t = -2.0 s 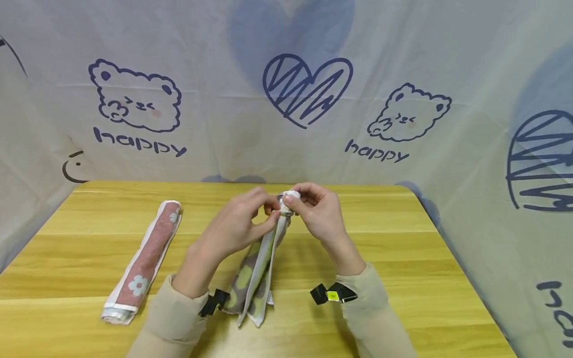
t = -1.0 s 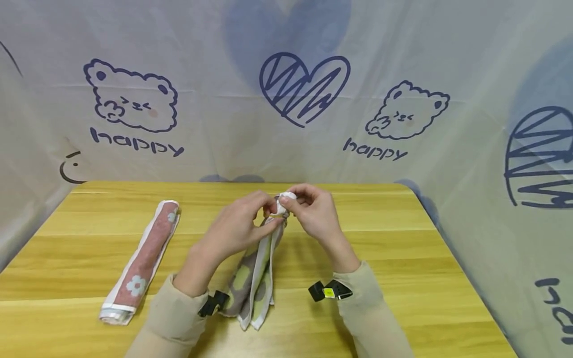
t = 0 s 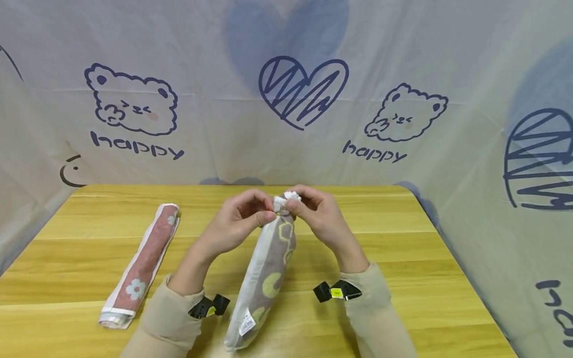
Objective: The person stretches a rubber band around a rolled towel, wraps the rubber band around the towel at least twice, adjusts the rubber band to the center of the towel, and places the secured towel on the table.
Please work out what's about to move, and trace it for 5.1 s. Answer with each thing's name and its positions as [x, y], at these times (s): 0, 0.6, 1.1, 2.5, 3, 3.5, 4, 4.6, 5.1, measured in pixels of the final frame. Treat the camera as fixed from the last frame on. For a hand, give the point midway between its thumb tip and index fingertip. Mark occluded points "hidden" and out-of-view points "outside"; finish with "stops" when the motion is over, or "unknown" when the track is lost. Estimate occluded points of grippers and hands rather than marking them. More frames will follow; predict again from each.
rolled gray towel with yellow pattern: [267, 267] [260, 253] [262, 252] [266, 256] [273, 263] [266, 260] [267, 255] [263, 255] [264, 259]

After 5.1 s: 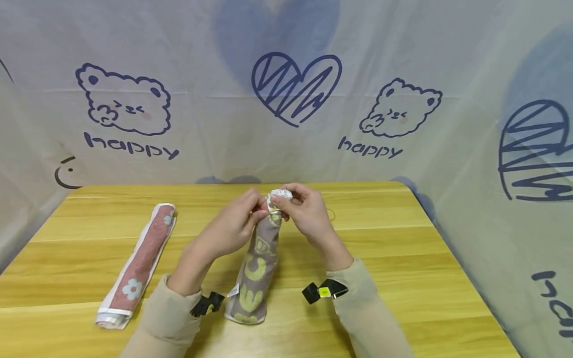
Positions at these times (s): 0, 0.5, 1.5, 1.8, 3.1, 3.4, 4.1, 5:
rolled gray towel with yellow pattern: [260, 258] [263, 259] [274, 259] [263, 249] [281, 252] [274, 247] [271, 252] [276, 258]
thin yellow rubber band: [272, 213] [276, 216] [278, 209] [277, 204] [287, 216] [277, 212] [281, 210] [286, 222]
left hand: [267, 212] [269, 214] [271, 211] [269, 202] [280, 220] [270, 212] [274, 211] [277, 229]
right hand: [274, 195] [278, 192] [281, 194] [283, 193] [289, 191] [283, 188] [279, 191] [286, 197]

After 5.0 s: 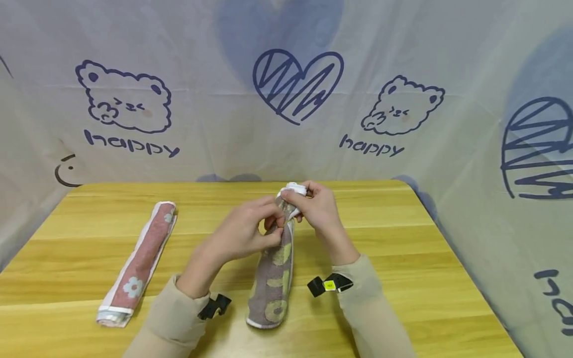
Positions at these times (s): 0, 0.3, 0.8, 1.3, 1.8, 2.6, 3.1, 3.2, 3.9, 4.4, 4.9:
rolled gray towel with yellow pattern: [278, 257] [278, 254] [273, 249] [268, 247] [269, 246] [278, 246] [269, 246] [271, 246] [272, 240] [277, 233] [278, 237]
thin yellow rubber band: [287, 221] [286, 221] [277, 216] [281, 209] [282, 207] [285, 217] [273, 214] [270, 213] [282, 207] stops
left hand: [278, 227] [277, 222] [268, 218] [269, 210] [275, 207] [275, 224] [262, 219] [260, 218] [270, 208] stops

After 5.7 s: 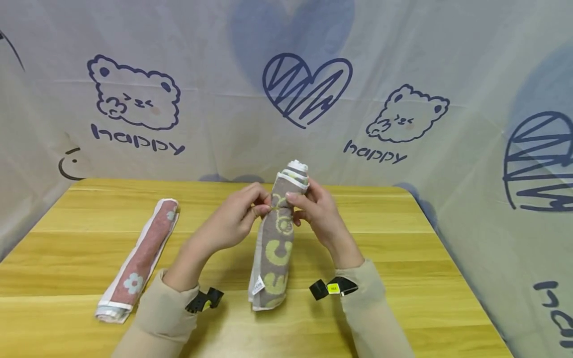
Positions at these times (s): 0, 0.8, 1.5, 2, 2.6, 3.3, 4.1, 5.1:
rolled gray towel with yellow pattern: [278, 237] [273, 243] [290, 239] [268, 239] [275, 237] [279, 233] [292, 235] [275, 233]
thin yellow rubber band: [278, 208] [285, 205] [291, 219] [278, 214] [278, 209] [284, 208] [294, 218] [287, 210]
left hand: [271, 209] [276, 205] [284, 220] [271, 212] [270, 209] [276, 209] [284, 219] [278, 210]

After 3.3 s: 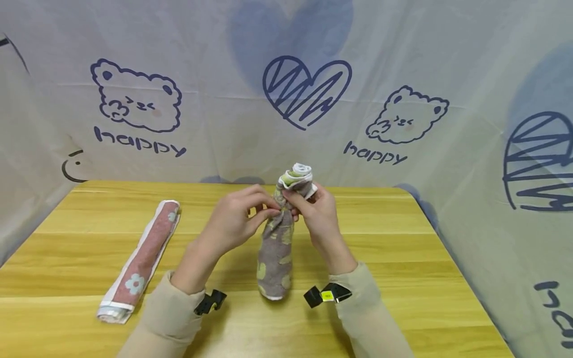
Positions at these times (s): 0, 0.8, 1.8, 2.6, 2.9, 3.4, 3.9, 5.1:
rolled gray towel with yellow pattern: [279, 234] [292, 236] [275, 234] [279, 233] [288, 233] [278, 231] [278, 227] [294, 228]
thin yellow rubber band: [284, 209] [294, 219] [287, 211] [286, 212] [294, 217] [283, 217] [284, 209] [296, 218]
left hand: [277, 210] [284, 219] [278, 211] [278, 214] [285, 221] [273, 217] [273, 210] [286, 222]
right hand: [285, 190] [295, 189] [290, 190] [286, 188] [296, 186] [287, 195] [288, 192] [297, 184]

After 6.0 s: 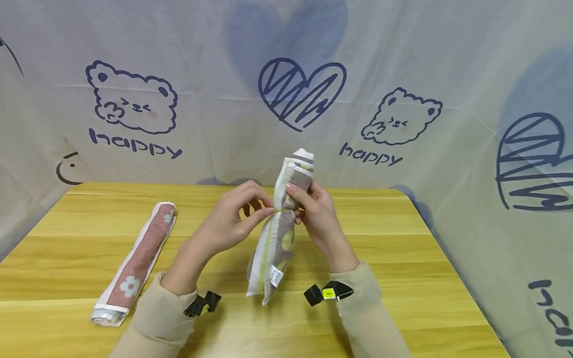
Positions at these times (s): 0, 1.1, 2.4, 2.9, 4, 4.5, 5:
rolled gray towel with yellow pattern: [281, 225] [299, 227] [280, 224] [289, 223] [286, 225] [280, 224] [280, 225]
thin yellow rubber band: [283, 210] [296, 218] [282, 207] [288, 209] [287, 216] [279, 213] [285, 216]
left hand: [272, 210] [287, 220] [272, 208] [279, 209] [279, 217] [272, 211] [277, 213]

